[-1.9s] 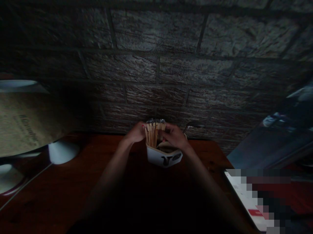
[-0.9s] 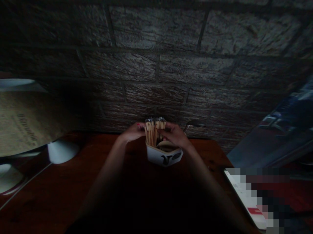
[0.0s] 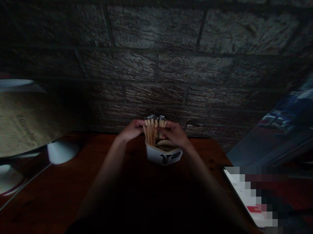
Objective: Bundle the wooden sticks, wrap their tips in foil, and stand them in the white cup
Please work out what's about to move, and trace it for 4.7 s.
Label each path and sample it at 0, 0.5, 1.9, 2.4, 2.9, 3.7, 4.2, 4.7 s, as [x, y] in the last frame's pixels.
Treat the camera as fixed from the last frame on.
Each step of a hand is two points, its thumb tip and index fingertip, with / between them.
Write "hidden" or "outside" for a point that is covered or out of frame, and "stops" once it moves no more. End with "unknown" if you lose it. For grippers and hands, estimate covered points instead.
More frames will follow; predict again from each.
left hand: [155, 130]/[155, 128] [155, 134]/[157, 130] [155, 130]/[157, 128] [157, 133]/[159, 129] [157, 132]/[158, 130] [159, 134]/[160, 128] [152, 133]/[155, 131] [150, 132]/[154, 134]
right hand: [157, 128]/[155, 126] [160, 129]/[158, 129] [159, 128]/[158, 129] [161, 129]/[158, 127] [160, 128]/[159, 128] [161, 129]/[164, 119] [155, 134]/[150, 133] [154, 138]/[148, 138]

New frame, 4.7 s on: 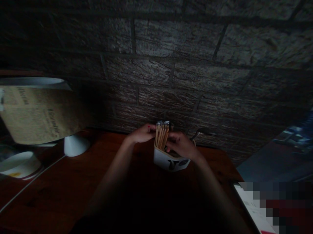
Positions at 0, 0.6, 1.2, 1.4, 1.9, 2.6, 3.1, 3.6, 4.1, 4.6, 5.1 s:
left hand: [160, 136]/[164, 139] [158, 134]/[161, 131] [159, 133]/[162, 134] [159, 133]/[162, 135] [158, 134]/[166, 133] [162, 135]/[166, 135] [162, 134]/[165, 135] [166, 136]/[167, 137] [166, 136]/[166, 136] [169, 137]/[167, 136] [168, 136]/[168, 135]
right hand: [164, 142]/[158, 142] [170, 131]/[176, 122] [169, 132]/[172, 128] [167, 135]/[163, 132] [166, 139]/[161, 136] [180, 124]/[180, 120] [173, 127]/[178, 123] [175, 132]/[174, 132] [174, 134]/[169, 133] [167, 136]/[168, 134] [171, 133]/[170, 131]

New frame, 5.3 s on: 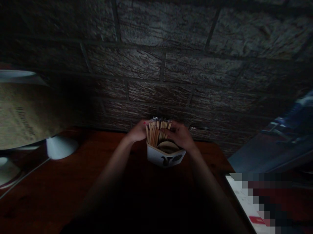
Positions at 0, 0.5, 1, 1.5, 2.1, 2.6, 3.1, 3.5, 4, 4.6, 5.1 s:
left hand: [162, 134]/[162, 131] [161, 131]/[162, 128] [161, 133]/[162, 126] [161, 132]/[162, 127] [160, 136]/[163, 131] [158, 133]/[159, 132] [158, 133]/[160, 128] [156, 136]/[159, 128] [156, 133]/[161, 132] [157, 133]/[159, 132] [159, 133]/[157, 133]
right hand: [162, 129]/[162, 127] [162, 129]/[160, 127] [162, 130]/[161, 129] [162, 129]/[160, 131] [163, 133]/[161, 132] [165, 130]/[165, 132] [164, 133]/[162, 131] [165, 132]/[165, 133] [163, 133]/[160, 131] [160, 132]/[160, 127] [160, 131]/[159, 129]

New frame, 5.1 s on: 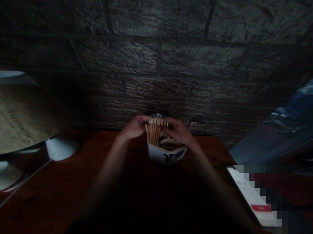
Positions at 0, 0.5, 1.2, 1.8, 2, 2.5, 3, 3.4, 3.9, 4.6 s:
left hand: [159, 129]/[157, 129] [161, 128]/[159, 128] [157, 131]/[159, 129] [159, 130]/[160, 129] [159, 130]/[160, 128] [158, 131]/[161, 126] [162, 133]/[164, 122] [162, 130]/[163, 124] stops
right hand: [160, 127]/[158, 125] [159, 127]/[159, 127] [162, 128]/[160, 128] [161, 127]/[161, 126] [160, 128]/[160, 127] [164, 127]/[163, 128] [166, 125]/[165, 127] [165, 125]/[165, 128] [165, 125]/[169, 130] [163, 129]/[162, 127]

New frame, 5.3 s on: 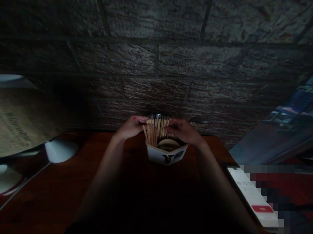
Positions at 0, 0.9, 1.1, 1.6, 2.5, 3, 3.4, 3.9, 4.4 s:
left hand: [155, 128]/[155, 126] [158, 129]/[159, 130] [157, 129]/[158, 130] [157, 130]/[157, 131] [159, 134]/[161, 131] [160, 133]/[162, 131] [159, 133]/[159, 133] [158, 133]/[159, 132] [159, 134]/[161, 131]
right hand: [164, 128]/[167, 131] [159, 126]/[157, 127] [159, 126]/[159, 128] [161, 130]/[161, 131] [161, 132]/[160, 131] [161, 130]/[159, 130] [162, 130]/[163, 133] [160, 129]/[161, 128] [164, 126]/[165, 129]

